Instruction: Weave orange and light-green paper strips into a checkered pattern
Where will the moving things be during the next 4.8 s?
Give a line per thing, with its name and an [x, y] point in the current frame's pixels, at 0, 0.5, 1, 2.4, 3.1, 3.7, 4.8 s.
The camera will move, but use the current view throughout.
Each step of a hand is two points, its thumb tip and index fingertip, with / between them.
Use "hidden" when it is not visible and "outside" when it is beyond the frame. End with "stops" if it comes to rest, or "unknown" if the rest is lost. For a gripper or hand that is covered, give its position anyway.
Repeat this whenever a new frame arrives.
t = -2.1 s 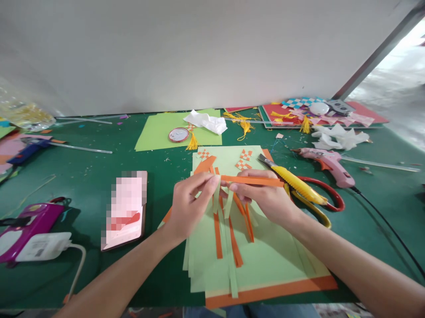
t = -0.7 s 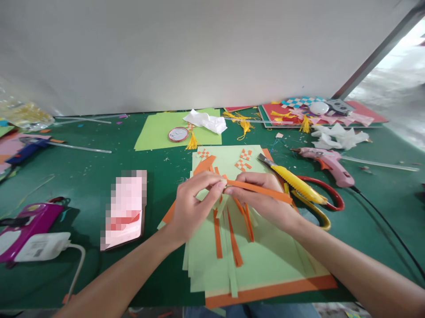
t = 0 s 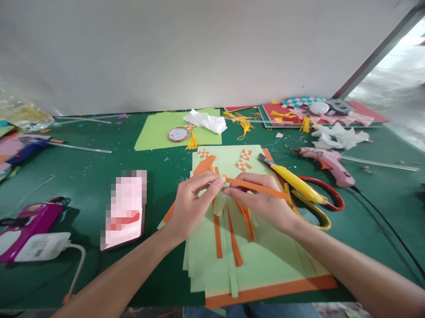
left hand: [222, 181]/[223, 192] [221, 180]/[222, 191] [221, 180]/[222, 192] [226, 186]/[222, 194] [225, 183]/[223, 193] [228, 187]/[222, 195] [226, 188]/[226, 187]
right hand: [224, 190]/[236, 199] [223, 191]/[235, 197] [233, 183]/[238, 194] [232, 185]/[234, 188] [233, 181]/[238, 189] [234, 180]/[239, 189] [236, 185]/[234, 189]

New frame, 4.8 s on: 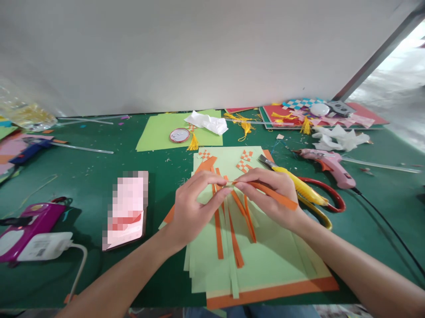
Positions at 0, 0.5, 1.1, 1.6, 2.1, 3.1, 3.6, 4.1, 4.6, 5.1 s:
orange and light-green paper strip weave: [230, 184] [231, 186] [230, 187] [231, 185] [233, 187] [232, 185] [222, 172] [235, 191] [238, 198] [239, 197]
left hand: [228, 189]/[227, 188] [230, 191]/[230, 190] [227, 190]/[227, 194] [226, 188]/[225, 195] [226, 191]/[227, 196] [226, 186]/[228, 191] [214, 175]/[212, 183] [226, 192]/[233, 194] [232, 199]/[240, 201] [234, 200]/[237, 203]
right hand: [238, 186]/[236, 190] [240, 191]/[234, 192] [241, 192]/[230, 189] [238, 190]/[233, 187] [233, 192]/[233, 195] [230, 193]/[233, 200] [249, 172]/[248, 183] [248, 176]/[245, 190] [242, 197]/[243, 213] [241, 199]/[245, 215]

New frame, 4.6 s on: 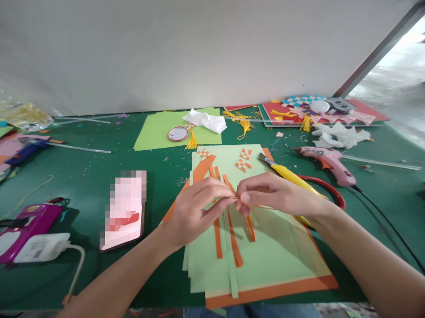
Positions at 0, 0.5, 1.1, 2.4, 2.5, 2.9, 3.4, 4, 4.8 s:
orange and light-green paper strip weave: [236, 198] [237, 197] [233, 192] [226, 184] [226, 184] [230, 184] [227, 181] [202, 157] [213, 168]
folded light-green paper strip: hidden hidden [237, 213] [237, 213] [237, 213] [237, 213] [237, 213] [232, 207] [245, 151]
left hand: [230, 199]/[238, 201] [232, 199]/[235, 203] [228, 191]/[227, 199] [225, 183]/[220, 195] [225, 184]/[222, 194] [227, 184]/[223, 195] [224, 183]/[223, 193] [197, 157]/[200, 166] [209, 165]/[209, 179]
right hand: [240, 197]/[242, 213] [239, 199]/[243, 215] [233, 198]/[247, 214] [232, 190]/[232, 188] [233, 188]/[233, 191] [237, 183]/[233, 188] [240, 181]/[226, 180] [225, 200]/[242, 201] [250, 165]/[256, 171]

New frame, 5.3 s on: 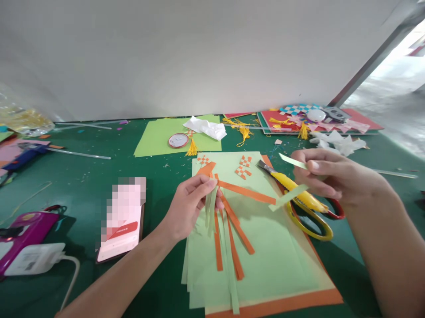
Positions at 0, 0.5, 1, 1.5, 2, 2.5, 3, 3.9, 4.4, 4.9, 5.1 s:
orange and light-green paper strip weave: [219, 184] [231, 200] [234, 203] [233, 202] [226, 191] [228, 194] [223, 188] [225, 190] [219, 178] [222, 185] [223, 185]
folded light-green paper strip: [296, 179] [256, 192] [259, 212] [242, 212] [234, 198] [227, 213] [223, 203] [219, 216] [217, 199] [222, 205] [223, 205]
left hand: [217, 181]/[213, 195] [232, 195]/[224, 208] [236, 201]/[231, 210] [234, 197]/[224, 210] [226, 187]/[219, 200] [229, 190]/[220, 203] [223, 185]/[217, 197] [229, 190]/[225, 200] [210, 179]/[210, 191] [217, 185]/[216, 197] [218, 186]/[216, 196]
right hand: [301, 164]/[304, 173] [267, 187]/[273, 194] [261, 190]/[268, 201] [240, 195]/[238, 191] [249, 171]/[241, 168] [238, 184]/[235, 178] [237, 181]/[234, 178] [232, 190]/[227, 189] [235, 189]/[247, 203] [224, 200]/[226, 208] [224, 200]/[227, 210]

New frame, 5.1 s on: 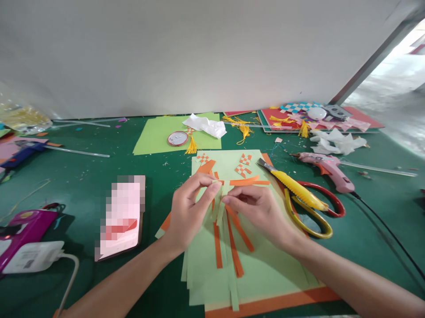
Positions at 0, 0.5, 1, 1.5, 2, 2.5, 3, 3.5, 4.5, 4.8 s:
folded light-green paper strip: [222, 203] [223, 200] [224, 202] [225, 204] [223, 204] [223, 208] [224, 212] [226, 206] [225, 207] [227, 212]
left hand: [217, 184]/[216, 194] [217, 185]/[217, 195] [220, 187]/[221, 197] [222, 189]/[224, 198] [218, 185]/[218, 196] [221, 191]/[221, 202] [227, 194]/[228, 196] [225, 193]/[227, 196] [220, 190]/[222, 199] [220, 190]/[222, 199]
right hand: [223, 198]/[226, 208] [222, 199]/[226, 205] [222, 201]/[227, 209] [223, 198]/[232, 209] [219, 205]/[229, 208] [231, 195]/[236, 194] [234, 191]/[240, 193] [233, 191]/[240, 192] [230, 194]/[235, 194] [228, 197]/[240, 203]

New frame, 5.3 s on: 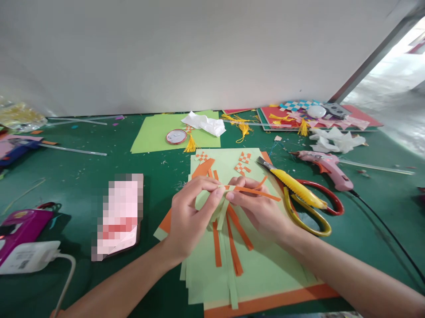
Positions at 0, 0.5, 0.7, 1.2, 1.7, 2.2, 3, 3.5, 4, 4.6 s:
folded light-green paper strip: [224, 209] [224, 206] [225, 205] hidden hidden hidden [237, 176] [250, 175] [256, 174] [253, 170]
left hand: [220, 190]/[222, 198] [219, 189]/[222, 199] [219, 189]/[223, 192] [223, 194]/[228, 215] [224, 193]/[224, 216] [225, 192]/[223, 215] [221, 191]/[219, 211] [224, 193]/[218, 213] [228, 196]/[221, 213] [225, 195]/[215, 215]
right hand: [228, 196]/[238, 199] [224, 196]/[230, 198] [227, 193]/[234, 202] [242, 194]/[235, 194] [238, 192]/[239, 200] [240, 192]/[239, 197] [238, 184]/[239, 204] [239, 217]/[221, 197] [233, 191]/[255, 208] [234, 189]/[240, 200]

